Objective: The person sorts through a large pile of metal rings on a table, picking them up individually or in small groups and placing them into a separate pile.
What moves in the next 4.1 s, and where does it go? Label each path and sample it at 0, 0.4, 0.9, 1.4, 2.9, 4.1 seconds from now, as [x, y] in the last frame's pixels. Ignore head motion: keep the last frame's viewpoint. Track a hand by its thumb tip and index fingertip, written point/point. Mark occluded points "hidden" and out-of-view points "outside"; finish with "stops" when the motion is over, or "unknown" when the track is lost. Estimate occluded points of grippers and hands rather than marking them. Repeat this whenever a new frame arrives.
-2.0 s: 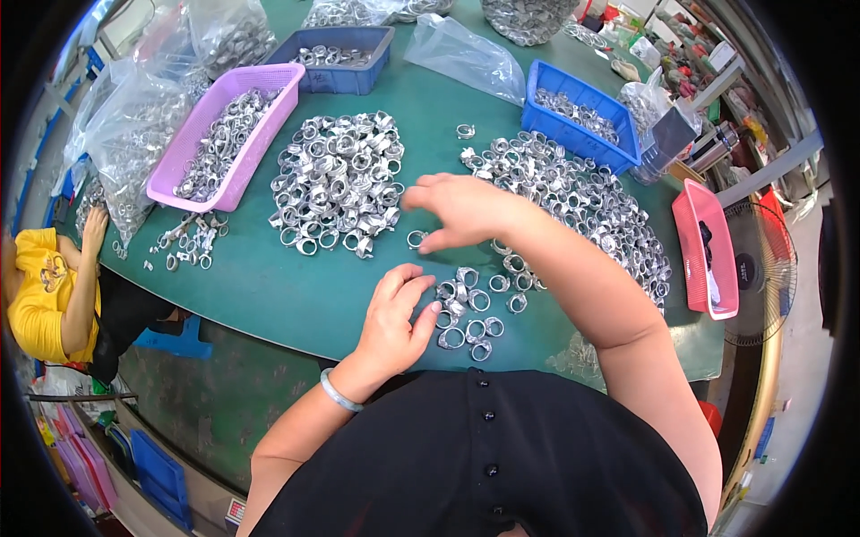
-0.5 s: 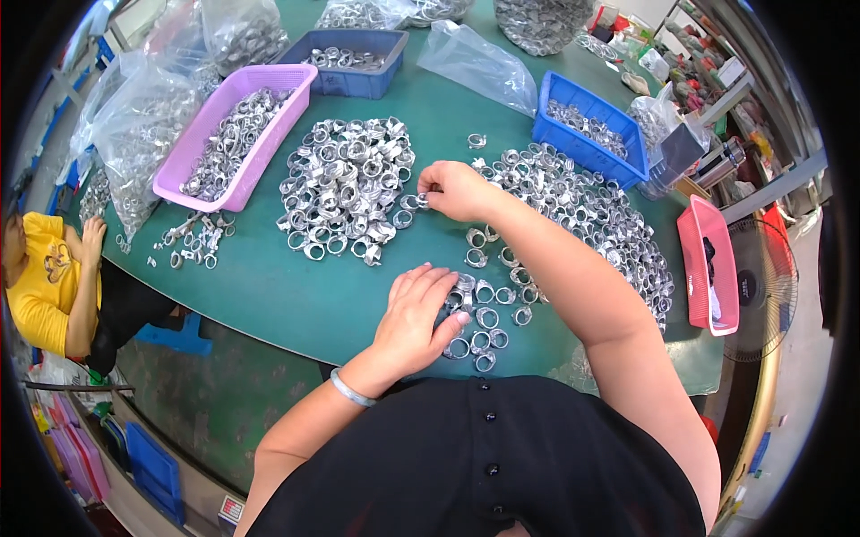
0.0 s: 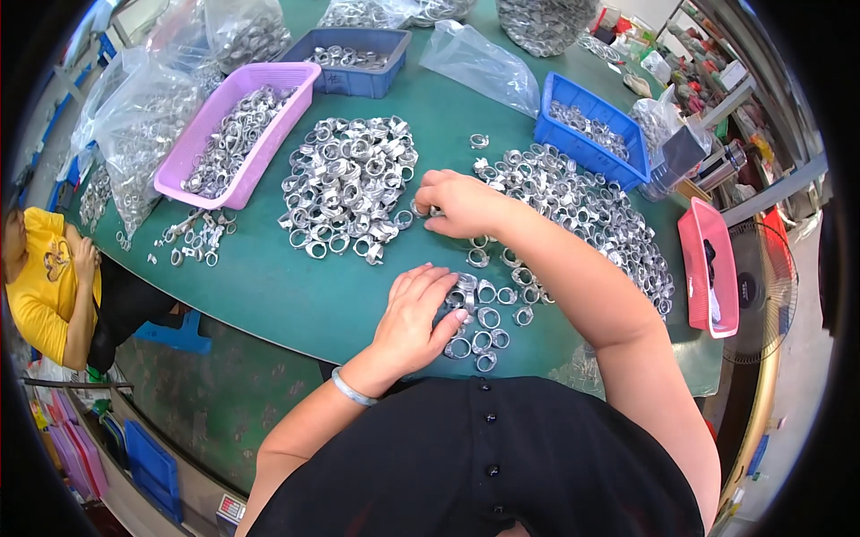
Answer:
small bunch of metal rings: [474, 322] [474, 322] [474, 322] [474, 322] [472, 326] [522, 289]
left hand: [458, 313]/[453, 277] [457, 311]/[451, 278] [457, 311]/[451, 279] [449, 305]/[447, 282] [446, 305]/[447, 294] [513, 321]/[512, 231]
right hand: [432, 228]/[419, 210] [417, 247]/[403, 221] [416, 228]/[402, 215] [416, 253]/[393, 224] [397, 273]/[390, 253] [512, 213]/[511, 208]

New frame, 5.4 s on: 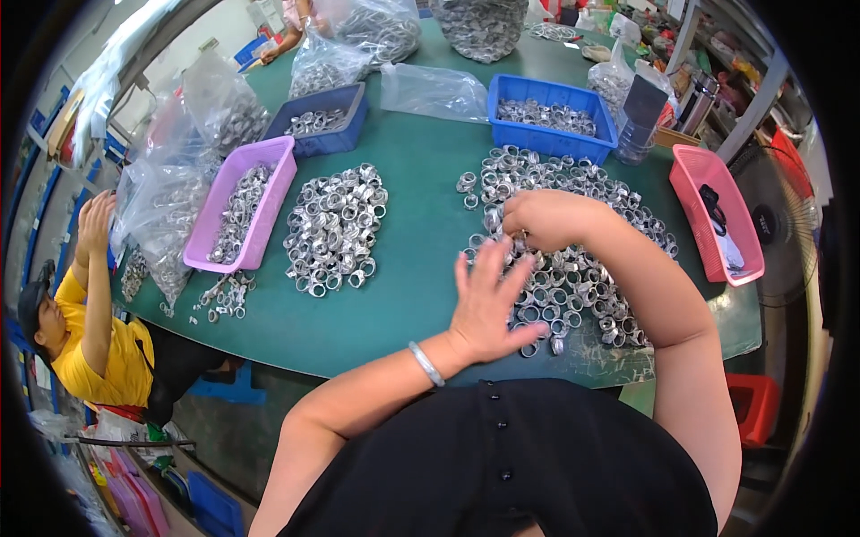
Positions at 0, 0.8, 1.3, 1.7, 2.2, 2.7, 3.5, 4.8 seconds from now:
small bunch of metal rings: [548, 309] [522, 313] stops
metal ring: hidden hidden hidden hidden [410, 197] [408, 196] [435, 201] hidden
left hand: [540, 323]/[525, 250] [501, 254]/[478, 208] [501, 259]/[484, 208] unknown
right hand: [528, 243]/[514, 240] [475, 198]/[476, 196] [395, 222]/[364, 197] [412, 207]/[396, 197] [412, 190]/[399, 183] [407, 197]/[408, 195] [437, 210]/[418, 196] [428, 195]/[404, 192]

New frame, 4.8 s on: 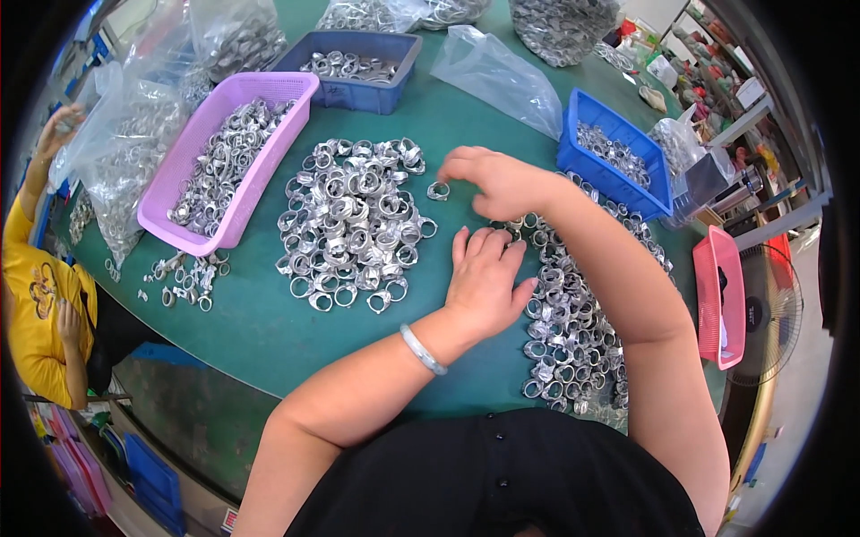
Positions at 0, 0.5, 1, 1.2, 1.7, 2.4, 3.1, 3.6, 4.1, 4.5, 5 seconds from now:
metal ring: [438, 191] [484, 204] [477, 195] [483, 194] [483, 194] [483, 194] hidden hidden hidden hidden hidden
metal ring: hidden hidden [407, 148] [407, 148] [439, 155] hidden hidden hidden hidden hidden hidden
metal ring: hidden hidden hidden hidden hidden hidden [392, 158] [451, 171] hidden hidden hidden
right hand: [480, 202]/[452, 189] [422, 174]/[418, 152] [501, 198]/[486, 192] [458, 173]/[437, 151] [442, 172]/[429, 154] [414, 153]/[393, 137] [420, 170]/[393, 151] [452, 173]/[433, 166] [420, 190]/[412, 181] [415, 195]/[398, 178] [482, 202]/[472, 196]

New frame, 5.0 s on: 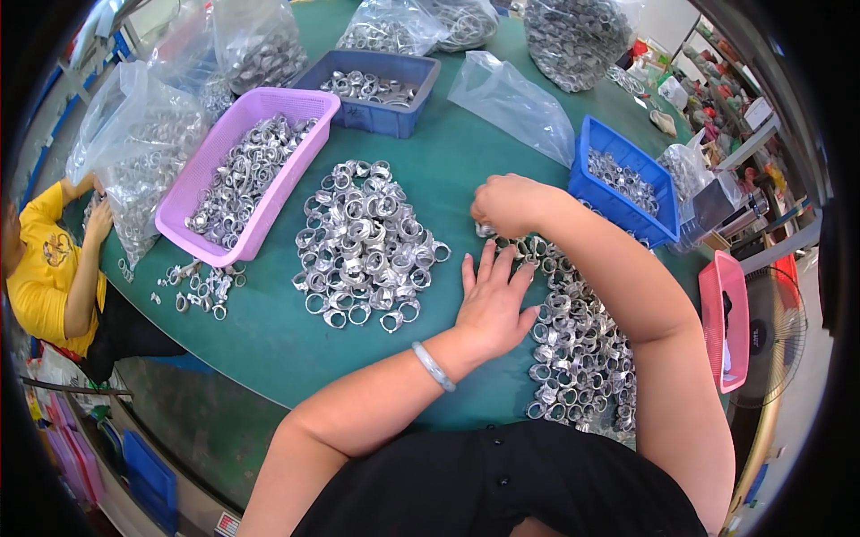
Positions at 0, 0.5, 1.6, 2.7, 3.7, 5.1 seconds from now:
metal ring: hidden hidden [449, 272] [449, 272] [434, 254] hidden
left hand: [531, 310]/[529, 264] [533, 311]/[531, 263] [531, 309]/[528, 264] [544, 311]/[548, 271] [544, 317]/[547, 278] [543, 318]/[545, 284]
right hand: [492, 227]/[483, 221] [446, 256]/[426, 235] [513, 234]/[501, 227] [482, 255]/[463, 232] [430, 267]/[422, 247] [476, 249]/[453, 225]

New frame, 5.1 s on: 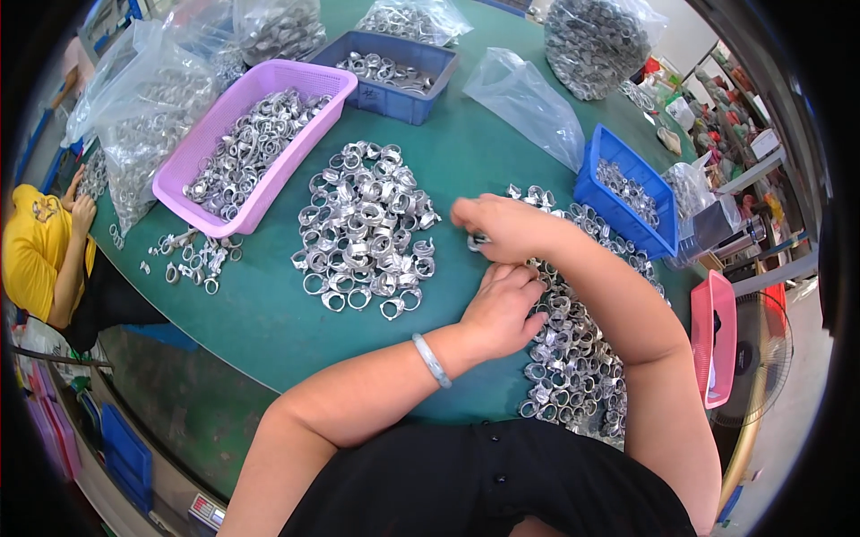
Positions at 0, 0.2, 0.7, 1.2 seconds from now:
metal ring: [423, 248] [423, 248] [423, 248] [463, 249]
right hand: [479, 242]/[458, 217] [476, 245]/[453, 227] [447, 257]/[430, 237] [478, 253]/[473, 245]

